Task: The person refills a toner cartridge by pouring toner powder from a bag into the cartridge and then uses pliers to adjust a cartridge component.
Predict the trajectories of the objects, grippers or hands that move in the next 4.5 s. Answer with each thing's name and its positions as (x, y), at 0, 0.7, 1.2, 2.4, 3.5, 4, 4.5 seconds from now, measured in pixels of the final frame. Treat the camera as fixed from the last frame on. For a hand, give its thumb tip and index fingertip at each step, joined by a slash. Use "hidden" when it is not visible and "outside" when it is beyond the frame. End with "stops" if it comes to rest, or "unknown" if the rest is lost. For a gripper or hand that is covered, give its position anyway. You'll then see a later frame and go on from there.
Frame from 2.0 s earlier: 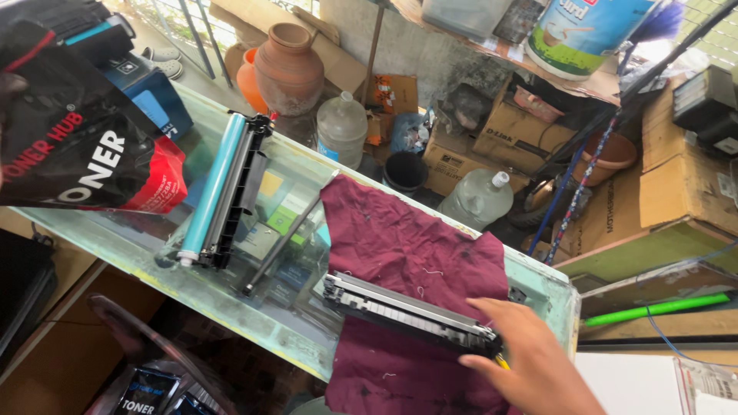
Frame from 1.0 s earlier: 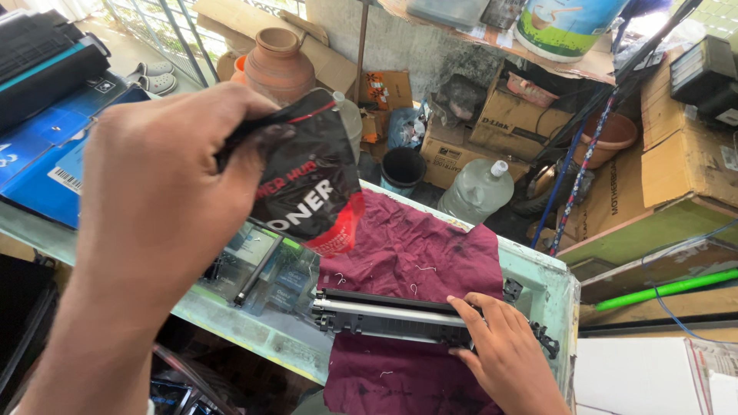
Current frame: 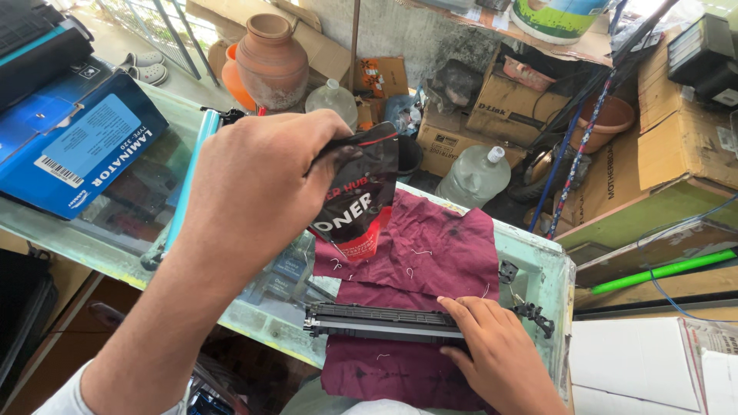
black and red toner pouch: (355, 194) (443, 232) (427, 227) (467, 224) (506, 262) (479, 274) (483, 273)
black toner cartridge hopper section: (392, 323) (416, 321) stops
left hand: (335, 152)/(341, 141) (456, 199)/(454, 190) (472, 191)/(459, 184) (461, 226)/(457, 221) (497, 194)/(509, 180) (516, 194)/(506, 192) (513, 193)/(501, 190)
right hand: (445, 354)/(442, 296) (474, 219)/(465, 207) (469, 197)/(452, 198) (550, 319)/(545, 303) (512, 207)/(506, 216) (503, 212)/(499, 228) (506, 205)/(493, 211)

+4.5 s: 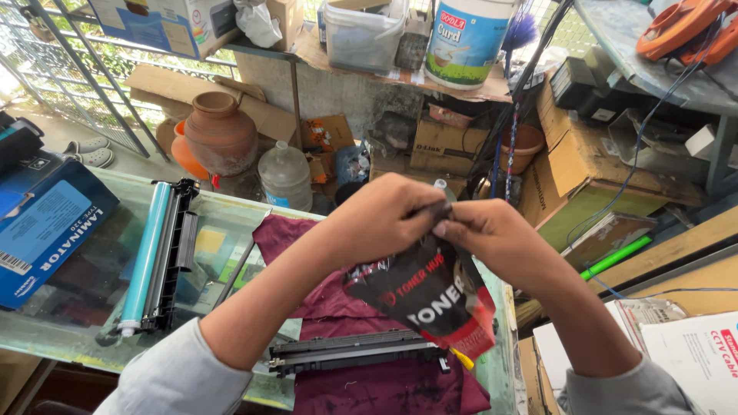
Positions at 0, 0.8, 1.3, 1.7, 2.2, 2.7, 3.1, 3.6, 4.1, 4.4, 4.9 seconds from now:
black and red toner pouch: (429, 290) (413, 261) (424, 270) (422, 261) (429, 266) (423, 281) (423, 274) (413, 218) (412, 225) (406, 232) (408, 255)
left hand: (439, 218)/(430, 217) (425, 201)/(429, 224) (421, 204)/(411, 208) (418, 197)/(409, 210) (422, 216)/(414, 216) (423, 213)/(412, 216) (417, 198)/(405, 213) (403, 188)/(415, 199) (397, 188)/(410, 201) (390, 195)/(403, 208) (395, 181)/(404, 200)
right hand: (439, 228)/(431, 235) (426, 219)/(431, 214) (416, 229)/(425, 242) (419, 227)/(423, 226) (427, 227)/(423, 219) (420, 233)/(418, 235) (421, 233)/(421, 225) (417, 225)/(418, 211) (414, 228)/(416, 219) (412, 234)/(414, 225) (415, 225)/(420, 221)

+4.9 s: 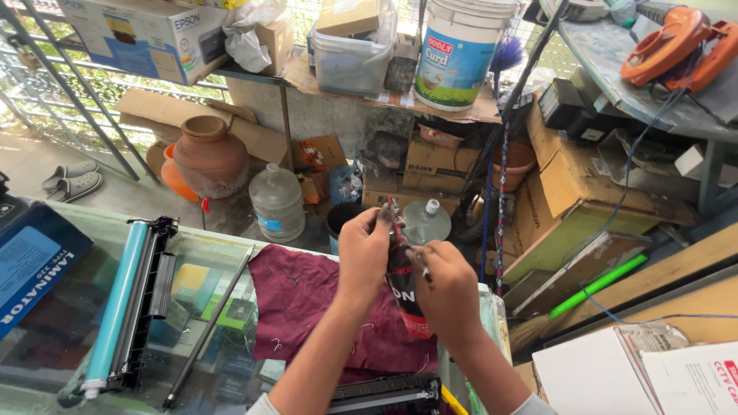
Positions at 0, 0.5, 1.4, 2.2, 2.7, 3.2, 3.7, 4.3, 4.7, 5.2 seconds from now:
black and red toner pouch: (404, 286) (413, 282) (404, 295) (402, 304) (398, 292) (402, 296) (417, 299) (404, 279) (396, 265) (390, 240)
left hand: (389, 209)/(399, 227) (413, 235)/(416, 218) (397, 254)/(405, 239) (390, 274)/(398, 269) (388, 254)/(399, 254) (404, 256)/(414, 258) (407, 253)/(394, 250) (404, 249)/(404, 245) (394, 228)/(392, 228) (386, 227)/(393, 183)
right hand: (411, 255)/(416, 251) (421, 251)/(422, 245) (424, 262)/(419, 263) (415, 271)/(420, 264) (419, 250)/(399, 232) (429, 243)/(424, 234) (430, 239)/(439, 242) (433, 225)/(444, 241) (412, 237)/(404, 216) (388, 280)/(395, 224)

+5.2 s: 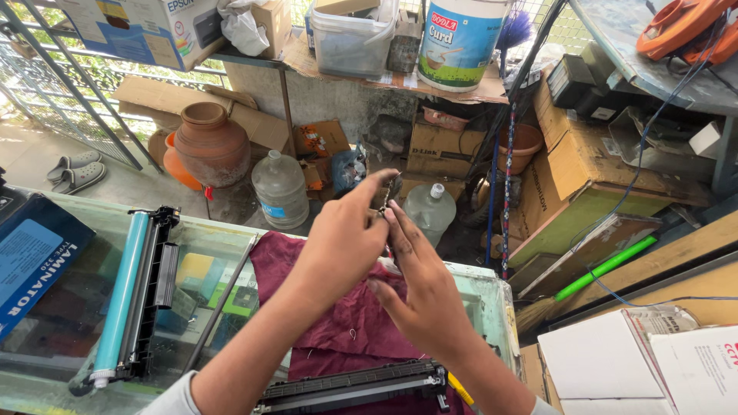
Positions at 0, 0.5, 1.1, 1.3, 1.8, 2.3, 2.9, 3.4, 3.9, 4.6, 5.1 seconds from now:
black and red toner pouch: (387, 231) (409, 275) (397, 286) (396, 286) (401, 289) (396, 289) (401, 291) (405, 295) (409, 296) (408, 306) (412, 298)
green-handled screwdriver: (473, 384) (473, 384) (473, 384) (473, 384) (473, 384) (473, 384) (480, 370) (555, 367) (430, 307) (382, 292) (412, 277)
left hand: (383, 217)/(391, 172) (367, 249)/(368, 213) (379, 269)/(371, 266) (373, 266)/(359, 265) (377, 284)/(381, 254) (385, 310)/(394, 267) (388, 313)/(401, 272) (399, 316)/(406, 275) (398, 315)/(410, 269) (411, 319)/(415, 286) (410, 314)/(424, 267)
right hand: (385, 271)/(392, 214) (447, 255)/(436, 236) (425, 264)/(412, 250) (432, 261)/(417, 247) (433, 262)/(414, 250) (448, 291)/(447, 256) (474, 379)/(487, 359) (556, 376)/(555, 351) (466, 314)/(464, 299) (408, 278)/(404, 262) (438, 275)/(436, 258)

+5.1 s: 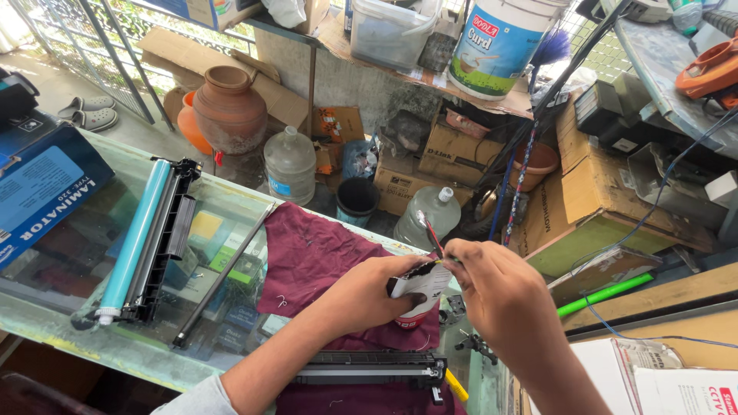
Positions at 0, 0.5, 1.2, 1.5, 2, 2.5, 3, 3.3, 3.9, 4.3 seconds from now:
green-handled screwdriver: (447, 261) (438, 273) (448, 266) (451, 261) (555, 273) (483, 397) (477, 392) stops
left hand: (416, 306)/(435, 262) (426, 307)/(429, 272) (428, 319)/(445, 246) (425, 319)/(451, 246) (433, 328)/(448, 236) (426, 318)/(440, 231) (426, 320)/(444, 232) (421, 319)/(445, 235) (426, 327)/(457, 242) (425, 329)/(460, 261)
right hand: (453, 269)/(453, 252) (437, 272)/(435, 267) (454, 269)/(448, 262) (448, 265)/(442, 263) (572, 296)/(566, 286) outside/(482, 406) (490, 378)/(496, 345) (455, 313)/(433, 274) (442, 319)/(433, 300) (440, 322)/(427, 303)

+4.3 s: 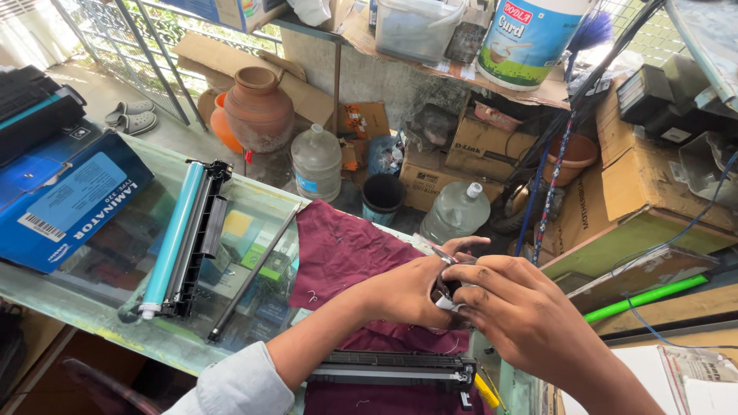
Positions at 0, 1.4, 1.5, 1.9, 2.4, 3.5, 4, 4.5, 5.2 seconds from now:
black and red toner pouch: (446, 290) (451, 288) (455, 285) (455, 280) (445, 289) (440, 288) (451, 279) (470, 284) (598, 367)
left hand: (455, 327)/(492, 259) (463, 321)/(489, 255) (460, 318)/(485, 253) (451, 314)/(479, 253) (409, 310)/(409, 292) (410, 303)/(415, 265) (420, 292)/(407, 288) (440, 301)/(440, 265) (311, 379)/(307, 305)
right hand: (471, 320)/(457, 300) (484, 329)/(465, 290) (494, 323)/(492, 277) (475, 293)/(471, 249) (463, 299)/(455, 266) (441, 323)/(448, 260) (444, 327)/(459, 264) (457, 330)/(472, 271) (585, 404)/(598, 349)

